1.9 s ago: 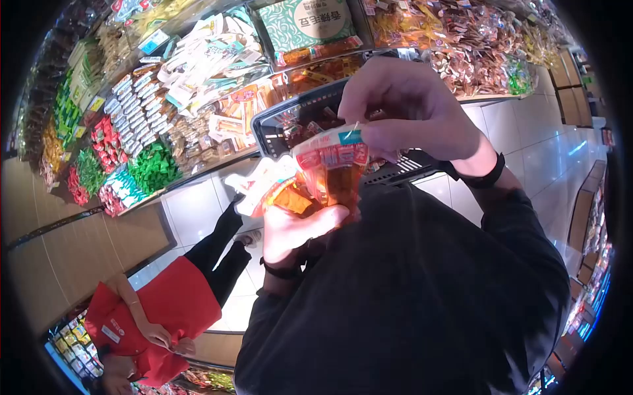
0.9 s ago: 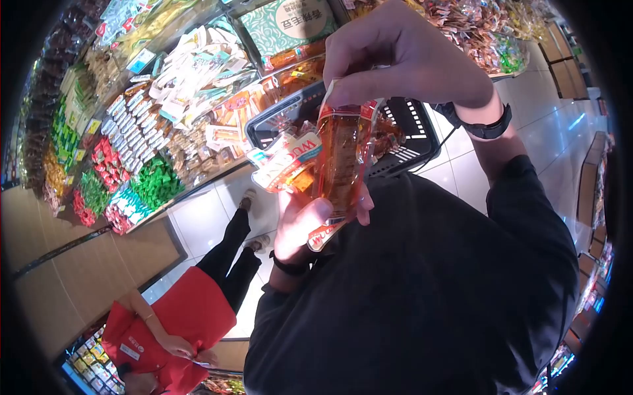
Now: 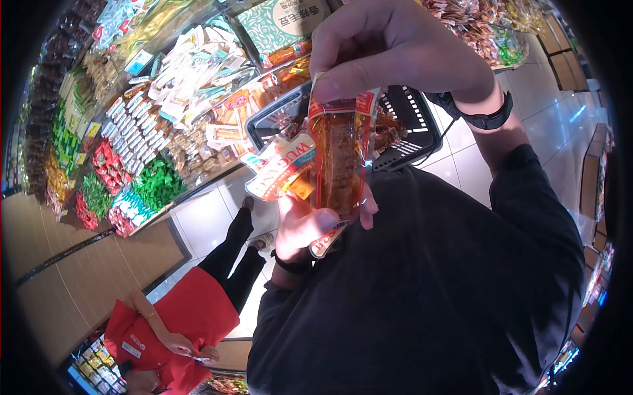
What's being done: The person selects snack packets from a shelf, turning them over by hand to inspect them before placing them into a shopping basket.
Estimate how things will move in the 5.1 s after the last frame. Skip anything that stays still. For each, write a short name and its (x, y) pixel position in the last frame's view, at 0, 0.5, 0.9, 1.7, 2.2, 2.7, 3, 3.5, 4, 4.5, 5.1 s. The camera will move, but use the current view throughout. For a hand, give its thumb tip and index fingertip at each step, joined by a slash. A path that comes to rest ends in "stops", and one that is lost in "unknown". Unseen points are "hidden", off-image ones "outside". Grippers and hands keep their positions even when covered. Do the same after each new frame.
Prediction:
orange snack packet: (340, 156) (329, 160) (321, 150) (330, 123) (323, 113) (277, 48) (275, 58) (272, 49) stops
orange snack packet: (293, 176) (284, 175) (288, 159) (280, 152) (271, 140) (256, 137) (255, 130) (265, 127) (269, 121) (279, 104) (290, 105)
left hand: (326, 220)/(354, 160) (298, 206)/(344, 151) (262, 176)/(337, 143) (326, 158)/(316, 142) (319, 141)/(307, 127) (262, 133)/(276, 124) (264, 129)/(280, 119) (274, 123)/(287, 111) (270, 117)/(286, 105) (289, 109)/(292, 101) (264, 117)/(298, 110)
right hand: (325, 93)/(316, 89) (311, 90)/(309, 96) (324, 87)/(315, 79) (340, 100)/(328, 78) (326, 126)/(309, 105) (284, 47)/(279, 43) (276, 60)/(272, 54) (274, 38)/(272, 39) (263, 30)/(261, 30) (302, 111)/(307, 110) (314, 80)/(310, 74)

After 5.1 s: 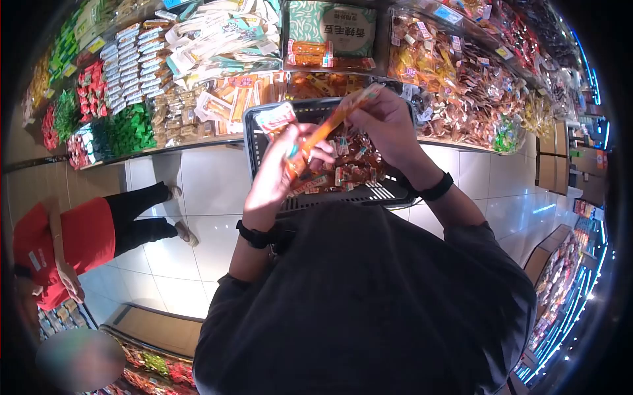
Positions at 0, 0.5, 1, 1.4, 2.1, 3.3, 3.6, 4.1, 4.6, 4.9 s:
orange snack packet: (324, 130) (333, 142) (353, 167) (346, 160) (348, 47) (349, 54) stops
orange snack packet: (284, 133) (236, 145) (275, 139) (270, 137) (269, 140) (325, 148) (293, 161) (254, 176) (259, 159) (326, 150)
orange snack packet: hidden hidden hidden hidden hidden hidden hidden hidden (339, 153) (336, 174)
left hand: (287, 124)/(318, 130) (276, 129)/(274, 125) (338, 143)/(337, 133) (322, 130)/(317, 130) (283, 123)/(293, 122) (315, 133)/(327, 122) (287, 144)/(277, 122) (253, 170)/(224, 136) (274, 161)/(277, 157) (341, 186)/(337, 161)
right hand: (351, 113)/(350, 106) (344, 172)/(334, 157) (355, 210)/(343, 220) (364, 211)/(344, 178) (352, 47)/(356, 42) (355, 190)/(349, 176) (364, 143)/(359, 146) (331, 148)/(334, 137) (339, 153)/(340, 149) (369, 151)/(357, 150)

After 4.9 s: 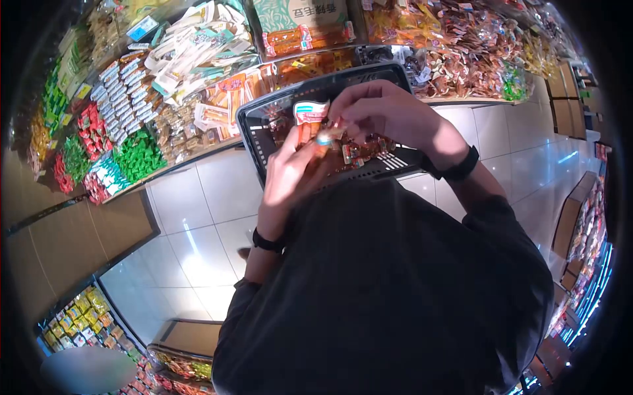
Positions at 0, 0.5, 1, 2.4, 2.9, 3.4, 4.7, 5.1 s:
orange snack packet: (310, 128) (288, 144) (208, 157) (300, 127) (388, 156) (392, 161) (317, 4) (281, 23)
orange snack packet: (321, 150) (310, 124) (221, 150) (321, 121) (347, 157) (339, 165) (252, 155) (250, 152)
left hand: (334, 162)/(324, 137) (312, 171)/(322, 174) (207, 159)/(233, 157) (319, 143)/(332, 126) (364, 196)/(359, 185) (370, 214)/(360, 195) (264, 156)/(274, 154) (266, 152)/(272, 149)
right hand: (345, 117)/(334, 120) (406, 112)/(425, 100) (404, 117)/(408, 119) (349, 156)/(347, 150) (402, 120)/(408, 123) (410, 117)/(412, 118) (327, 16)/(327, 13) (285, 19)/(284, 17)

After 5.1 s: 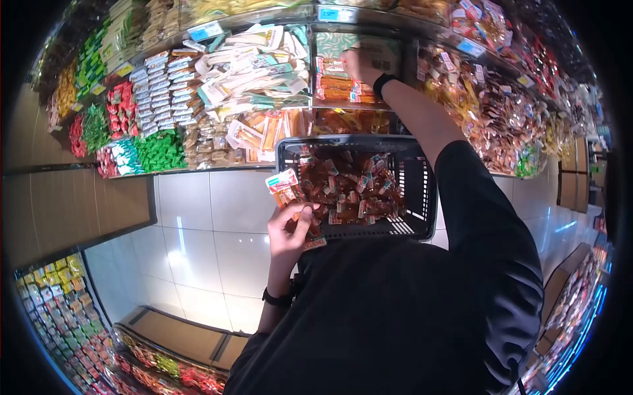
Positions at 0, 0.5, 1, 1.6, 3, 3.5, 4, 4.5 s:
orange snack packet: (294, 204) (301, 196) (361, 204) (346, 244) (380, 66) (369, 73) (374, 75) (374, 75)
left hand: (308, 209)/(314, 207) (305, 206)/(319, 197) (357, 224)/(343, 187) (304, 232)/(354, 222) (308, 209)/(307, 188) (302, 206)/(301, 191) (310, 216)/(311, 211) (329, 221)/(329, 213)
right hand: (342, 65)/(342, 62) (341, 59)/(344, 47) (371, 204)/(374, 199) (373, 271)/(370, 262) (381, 66)/(388, 65) (375, 70)/(373, 69) (384, 165)/(383, 160) (370, 189)/(377, 174)

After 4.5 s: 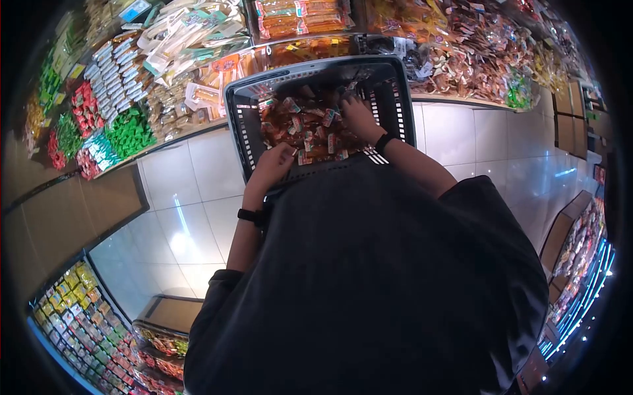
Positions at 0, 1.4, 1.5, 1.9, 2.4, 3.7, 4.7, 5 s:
orange snack packet: hidden hidden hidden (294, 126) (290, 167) (286, 198) (302, 204) (306, 203)
bunch of orange snack packets: hidden (258, 126) (261, 125) (254, 131) (240, 133) (220, 155) (230, 166) (232, 167)
left hand: (292, 159)/(291, 151) (265, 136)/(270, 132) (269, 134)/(274, 131) (263, 135)/(269, 135) (288, 145)/(277, 126) (270, 166)/(261, 148) (284, 175)/(277, 173) (288, 172)/(280, 175)
right hand: (338, 121)/(344, 105) (312, 154)/(306, 137) (314, 148)/(304, 129) (303, 132)/(300, 123) (333, 162)/(336, 156) (325, 184)/(307, 153) (315, 169)/(299, 156) (318, 165)/(307, 157)

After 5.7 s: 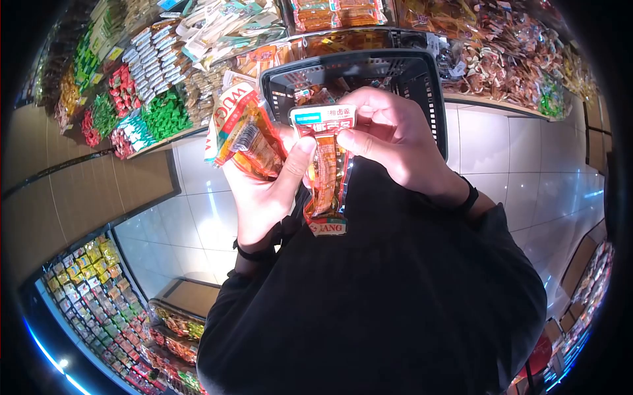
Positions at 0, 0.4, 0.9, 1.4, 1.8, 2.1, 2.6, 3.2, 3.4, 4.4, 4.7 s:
orange snack packet: (325, 170) (341, 116) (302, 156) (309, 157) (310, 108) (309, 100) outside outside hidden hidden hidden
bunch of orange snack packets: (247, 133) (296, 131) (267, 111) (271, 116) (264, 100) (268, 90) (262, 90) (257, 98) (262, 99) (267, 93) (267, 89)
left hand: (305, 144)/(296, 138) (348, 147)/(301, 121) (291, 158)/(331, 152) (308, 159)/(338, 133) (303, 101)/(293, 94) (302, 98)/(299, 90) (278, 93)/(272, 87) (276, 99)/(270, 94) (280, 101)/(274, 96) (284, 95)/(280, 92) (286, 91)/(284, 87)
right hand: (342, 134)/(336, 121) (356, 96)/(353, 81) (347, 120)/(335, 89) (347, 127)/(333, 90) (322, 113)/(320, 109) (311, 102)/(312, 105) (329, 0)/outside outside outside (312, 5)/outside (300, 37)/(301, 34)

